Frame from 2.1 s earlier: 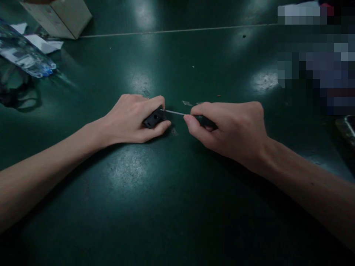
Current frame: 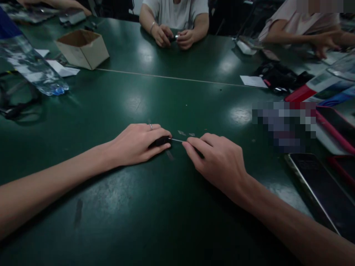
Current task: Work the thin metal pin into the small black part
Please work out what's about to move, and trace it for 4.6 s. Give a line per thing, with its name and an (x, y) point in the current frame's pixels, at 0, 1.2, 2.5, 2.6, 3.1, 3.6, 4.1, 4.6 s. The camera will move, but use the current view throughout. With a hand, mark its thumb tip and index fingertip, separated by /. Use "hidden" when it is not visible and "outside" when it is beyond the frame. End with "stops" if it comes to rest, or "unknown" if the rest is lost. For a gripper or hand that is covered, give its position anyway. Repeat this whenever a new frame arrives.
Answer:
small black plastic part: (161, 141) (158, 137) (158, 140) (158, 141) (161, 145) (160, 145) (162, 148) (166, 149)
left hand: (169, 145)/(172, 137) (169, 142)/(168, 136) (167, 144)/(168, 136) (166, 144)/(167, 137) (170, 148)/(164, 142) (173, 149)/(162, 143) (172, 147)/(159, 144) (167, 147)/(162, 143)
right hand: (188, 145)/(190, 146) (191, 146)/(187, 139) (188, 147)/(186, 140) (187, 146)/(187, 141) (186, 147)/(189, 149) (186, 148)/(188, 150) (182, 148)/(185, 148) (181, 148)/(186, 149)

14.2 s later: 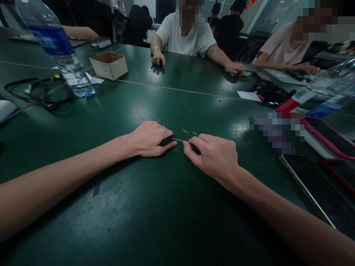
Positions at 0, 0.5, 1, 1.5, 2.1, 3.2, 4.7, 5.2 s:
thin metal pin tool with black handle: (187, 143) (187, 149) (179, 147) (190, 139) stops
right hand: (187, 143)/(193, 147) (184, 150)/(191, 154) (180, 147)/(182, 149) (189, 139)/(194, 144) (187, 142)/(193, 145) stops

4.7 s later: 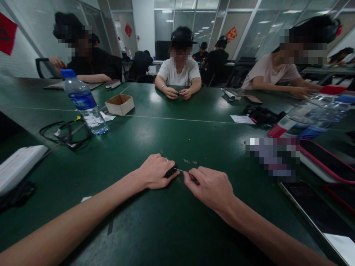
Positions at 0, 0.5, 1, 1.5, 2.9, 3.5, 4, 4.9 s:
thin metal pin tool with black handle: (188, 174) (188, 173) (188, 176) (187, 179) (189, 174) (191, 177) (189, 173) (185, 185)
right hand: (187, 173)/(192, 177) (187, 173)/(192, 177) (186, 175)/(192, 180) (185, 182)/(190, 186) (187, 175)/(192, 177) (187, 178)/(191, 179) (188, 173)/(192, 176) (185, 183)/(189, 184)

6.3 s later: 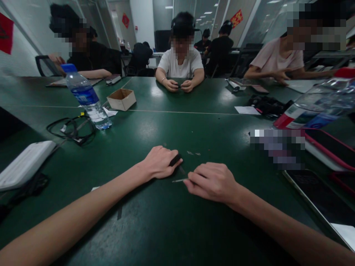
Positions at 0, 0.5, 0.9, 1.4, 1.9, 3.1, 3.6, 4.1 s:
small black plastic part: (175, 160) (174, 162) (176, 160) (176, 163) (173, 167) (172, 185) (172, 176) (170, 178)
thin metal pin tool with black handle: (188, 180) (194, 164) (195, 165) (195, 169) (193, 169) (192, 196) (195, 180) (194, 181)
left hand: (182, 161)/(173, 161) (181, 161)/(181, 160) (184, 170)/(178, 156) (183, 169)/(179, 159) (181, 171)/(174, 165) (181, 193)/(172, 184) (177, 182)/(170, 177) (177, 181)/(173, 175)
right hand: (189, 177)/(193, 177) (193, 163)/(195, 169) (193, 166)/(196, 170) (193, 169)/(196, 172) (191, 170)/(196, 171) (189, 202)/(195, 194) (192, 184)/(196, 184) (192, 184)/(196, 184)

